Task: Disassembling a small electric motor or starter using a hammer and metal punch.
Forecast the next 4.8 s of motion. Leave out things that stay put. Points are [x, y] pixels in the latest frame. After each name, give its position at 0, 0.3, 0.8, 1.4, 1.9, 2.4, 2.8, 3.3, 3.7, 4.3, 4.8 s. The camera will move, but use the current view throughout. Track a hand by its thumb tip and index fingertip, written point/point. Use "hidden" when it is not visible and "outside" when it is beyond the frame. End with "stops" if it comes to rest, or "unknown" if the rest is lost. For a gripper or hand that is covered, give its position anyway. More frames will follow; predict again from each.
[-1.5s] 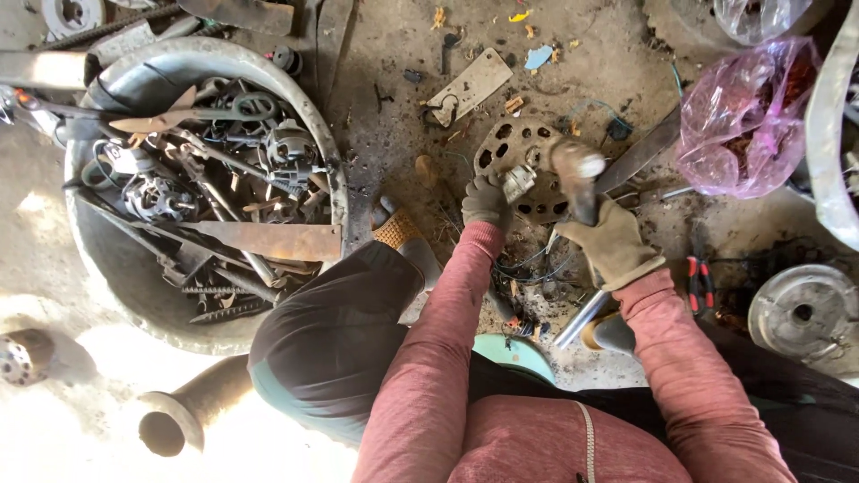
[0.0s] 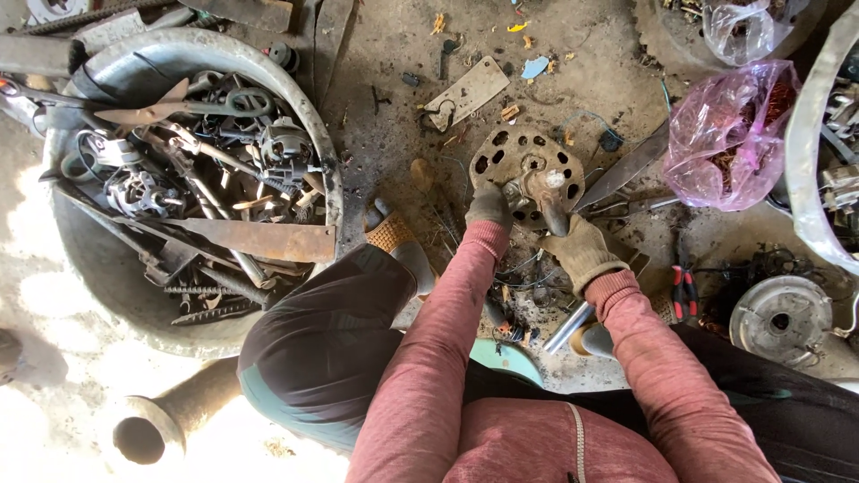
small silver cylindrical motor: [511, 193] [516, 194] [510, 195] [507, 212] [508, 184] [505, 194] [506, 204] [507, 201] [505, 195] [502, 192] [501, 203]
rusty hammer: [550, 201] [644, 145] [616, 165] [612, 204] [570, 192] [753, 150] [676, 183] [564, 232] [725, 144] [749, 133] [676, 168]
left hand: [503, 210]/[490, 196] [497, 209]/[493, 210] [492, 220]/[486, 215] [498, 219]/[490, 213] [496, 213]/[489, 208] [497, 220]/[487, 215] [493, 224]/[487, 219] [501, 215]/[488, 209] [496, 220]/[490, 216] [494, 217]/[487, 216] [503, 226]/[487, 221]
right hand: [541, 243]/[562, 233] [599, 191]/[658, 159] [588, 215]/[598, 218] [585, 218]/[602, 218] [562, 225]/[581, 213] [616, 173]/[650, 176] [636, 225]/[658, 212] [560, 228]/[582, 238] [665, 164]/[679, 158] [654, 167]/[666, 161] [637, 211]/[669, 179]

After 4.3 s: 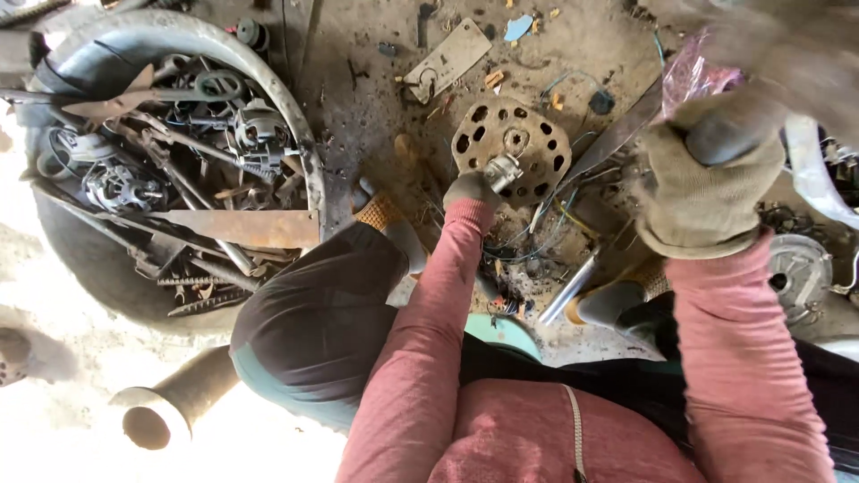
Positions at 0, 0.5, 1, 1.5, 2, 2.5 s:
small silver cylindrical motor: [501, 170] [500, 181] [498, 179] [518, 155] [724, 246] [760, 304]
rusty hammer: [758, 94] [680, 136] [600, 206] [605, 183] [757, 340] hidden
left hand: [493, 197]/[486, 196] [502, 205]/[486, 201] [493, 199]/[489, 190] [527, 177]/[505, 149] [698, 259]/[688, 188] [715, 317]/[709, 250]
right hand: [656, 137]/[669, 129] [639, 184]/[673, 149] [605, 243]/[624, 235] [594, 213]/[627, 201] outside/[849, 211] outside

